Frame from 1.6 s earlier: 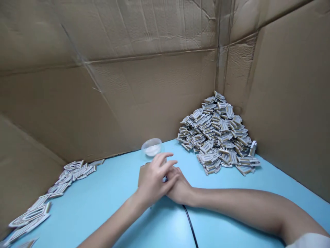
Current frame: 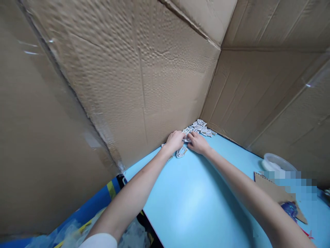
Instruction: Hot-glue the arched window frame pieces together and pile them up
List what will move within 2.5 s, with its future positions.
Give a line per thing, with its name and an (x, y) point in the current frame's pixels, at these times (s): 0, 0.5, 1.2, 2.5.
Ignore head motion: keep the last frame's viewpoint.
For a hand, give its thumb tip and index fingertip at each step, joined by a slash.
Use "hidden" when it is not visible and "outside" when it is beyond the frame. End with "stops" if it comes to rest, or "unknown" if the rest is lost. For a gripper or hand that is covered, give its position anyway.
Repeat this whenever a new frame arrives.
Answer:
arched window frame piece: hidden (195, 140) (228, 208) (258, 214)
arched window frame piece: hidden (207, 151) (253, 237) (253, 228)
left hand: (187, 141)/(184, 138) (192, 142)/(193, 142) (225, 202)/(231, 191) (275, 170)/(274, 171)
right hand: (187, 143)/(187, 138) (207, 158)/(210, 155) (263, 233)/(261, 236) outside/(256, 237)

